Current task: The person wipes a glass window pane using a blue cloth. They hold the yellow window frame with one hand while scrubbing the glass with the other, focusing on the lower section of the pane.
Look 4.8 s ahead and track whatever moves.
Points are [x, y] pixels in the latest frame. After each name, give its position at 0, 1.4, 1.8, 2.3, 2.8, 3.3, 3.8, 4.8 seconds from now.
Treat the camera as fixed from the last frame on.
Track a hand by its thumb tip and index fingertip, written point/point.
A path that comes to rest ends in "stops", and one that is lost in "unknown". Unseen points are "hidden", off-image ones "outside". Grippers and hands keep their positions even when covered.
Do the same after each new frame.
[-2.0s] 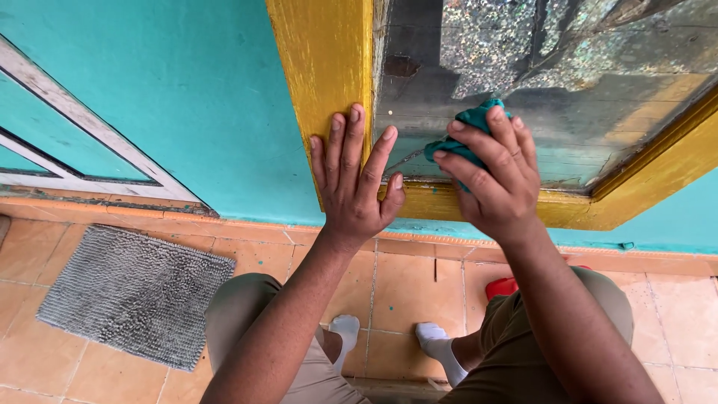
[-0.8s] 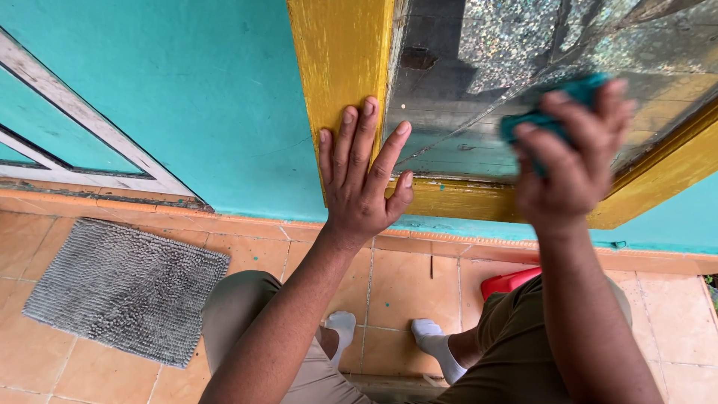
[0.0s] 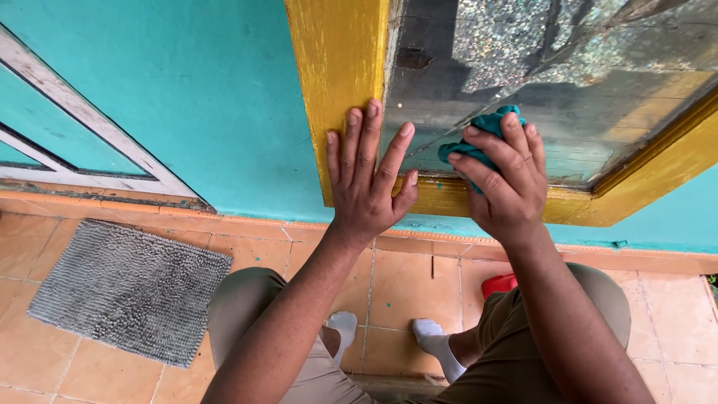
blue cloth: [480, 140] [664, 105] [521, 131] [621, 120] [497, 136] [617, 121] [528, 123] [544, 126]
left hand: [413, 171]/[406, 129] [440, 175]/[446, 137] [436, 177]/[441, 135] [437, 177]/[439, 136] [434, 179]/[433, 139] [433, 178]/[435, 139] [441, 185]/[440, 143] [465, 160]/[466, 118]
right hand: [484, 167]/[453, 158] [632, 114]/[661, 87] [490, 154]/[486, 139] [593, 139]/[602, 115] [487, 162]/[466, 148] [583, 136]/[590, 109] [496, 150]/[497, 129] [520, 149]/[516, 132]

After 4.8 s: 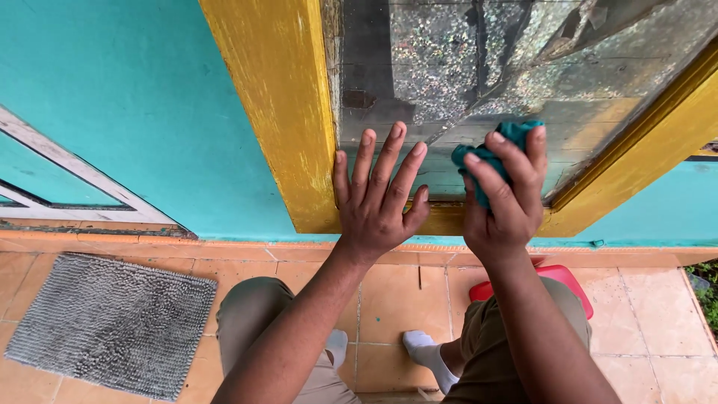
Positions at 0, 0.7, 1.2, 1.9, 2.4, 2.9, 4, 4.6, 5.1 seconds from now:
blue cloth: [494, 154] [568, 139] [482, 169] [526, 136] [502, 160] [519, 144] [471, 147] [556, 146] [447, 160]
left hand: [424, 188]/[421, 148] [417, 187]/[416, 150] [418, 190]/[416, 152] [415, 191]/[416, 153] [417, 194]/[422, 158] [418, 192]/[423, 158] [395, 193]/[394, 158] stops
right hand: [474, 176]/[469, 160] [550, 151]/[559, 122] [468, 191]/[455, 179] [502, 156]/[506, 130] [478, 185]/[479, 164] [489, 155]/[500, 131] [446, 167]/[442, 151] [537, 160]/[536, 136] [426, 187]/[412, 170]

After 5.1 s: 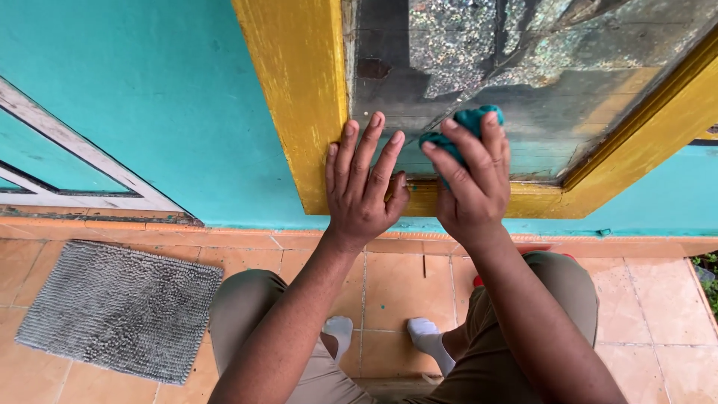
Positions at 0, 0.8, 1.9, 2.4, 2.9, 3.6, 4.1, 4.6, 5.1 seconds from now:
blue cloth: [460, 135] [526, 149] [519, 161] [444, 150] [447, 161] [525, 152] [428, 153] [498, 163] [541, 147]
left hand: [401, 171]/[402, 134] [376, 182]/[387, 148] [381, 181]/[384, 147] [372, 183]/[377, 145] [379, 182]/[377, 139] [363, 187]/[362, 146] [371, 180]/[369, 136] [367, 178]/[366, 136] [364, 179]/[366, 137]
right hand: [439, 162]/[424, 146] [502, 164]/[507, 141] [500, 178]/[500, 156] [421, 171]/[417, 149] [435, 187]/[420, 168] [506, 169]/[505, 149] [409, 181]/[396, 167] [485, 185]/[469, 170] [530, 161]/[523, 138]

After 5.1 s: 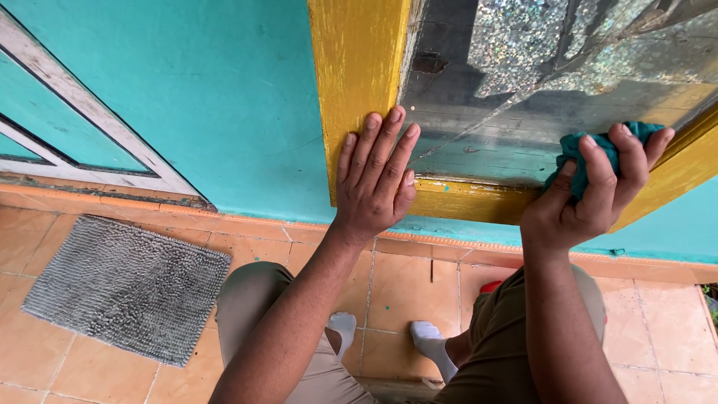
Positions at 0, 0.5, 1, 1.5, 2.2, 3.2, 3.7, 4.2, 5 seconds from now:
blue cloth: [597, 153] [495, 140] [507, 164] [559, 139] [467, 115] [444, 110] [482, 86] [478, 100] [454, 136]
left hand: [407, 173]/[413, 130] [409, 167]/[419, 125] [414, 169]/[417, 127] [412, 172]/[415, 128] [400, 169]/[403, 131] [391, 177]/[397, 143] [393, 173]/[394, 130] [390, 169]/[387, 125] [386, 166]/[388, 125]
right hand: [583, 166]/[578, 143] [469, 160]/[462, 140] [494, 189]/[473, 174] [540, 156]/[538, 131] [466, 154]/[426, 134] [462, 155]/[421, 149] [456, 165]/[445, 124] [488, 144]/[449, 147] [468, 177]/[430, 170]

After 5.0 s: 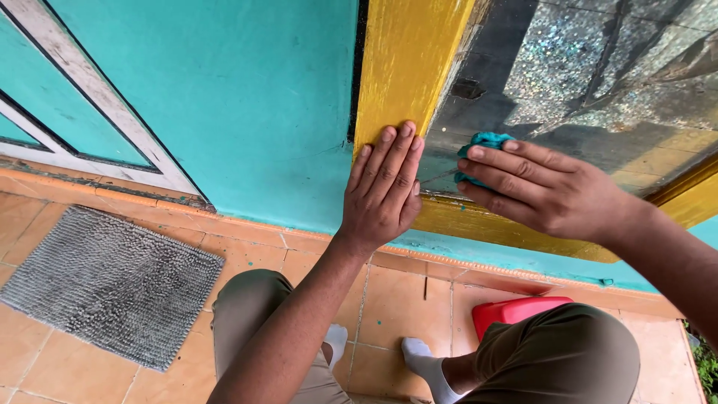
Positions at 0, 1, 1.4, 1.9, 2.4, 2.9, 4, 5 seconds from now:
blue cloth: [485, 157] [482, 132] [525, 30] [486, 119] [498, 94] [530, 108] [586, 67] [663, 114]
left hand: [412, 180]/[419, 142] [413, 183]/[420, 140] [412, 183]/[421, 142] [416, 186]/[423, 143] [415, 186]/[423, 144] [419, 187]/[426, 144] [422, 188]/[430, 146] [474, 193]/[480, 155]
right hand: [495, 196]/[458, 187] [491, 171]/[451, 165] [523, 62]/[507, 40] [490, 152]/[453, 150] [477, 126]/[458, 118] [516, 151]/[498, 140] [563, 108]/[548, 97] [632, 155]/[628, 135]

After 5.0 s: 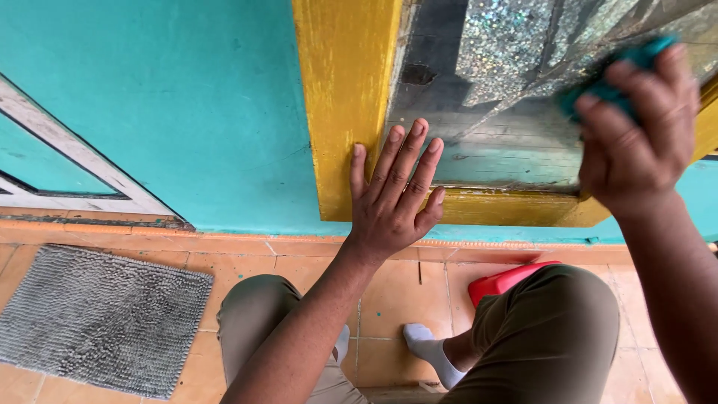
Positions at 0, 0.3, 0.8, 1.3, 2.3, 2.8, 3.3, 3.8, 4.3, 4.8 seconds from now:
blue cloth: [615, 79] [579, 108] [597, 142] [580, 156] [525, 106] [476, 136] [502, 68] [463, 115] [448, 76] [424, 139]
left hand: [439, 185]/[438, 144] [478, 196]/[485, 156] [490, 185]/[501, 145] [509, 181]/[523, 141] [416, 167]/[411, 121] [391, 173]/[389, 129] [386, 180]/[386, 132] [386, 184]/[385, 139] [386, 183]/[383, 142] [398, 182]/[382, 141]
right hand: [589, 126]/[583, 105] [546, 149]/[541, 123] [576, 160]/[573, 141] [557, 177]/[561, 154] [491, 139]/[482, 119] [478, 176]/[445, 163] [474, 107]/[466, 94] [458, 140]/[426, 140] [428, 112]/[416, 101] [420, 176]/[406, 169]

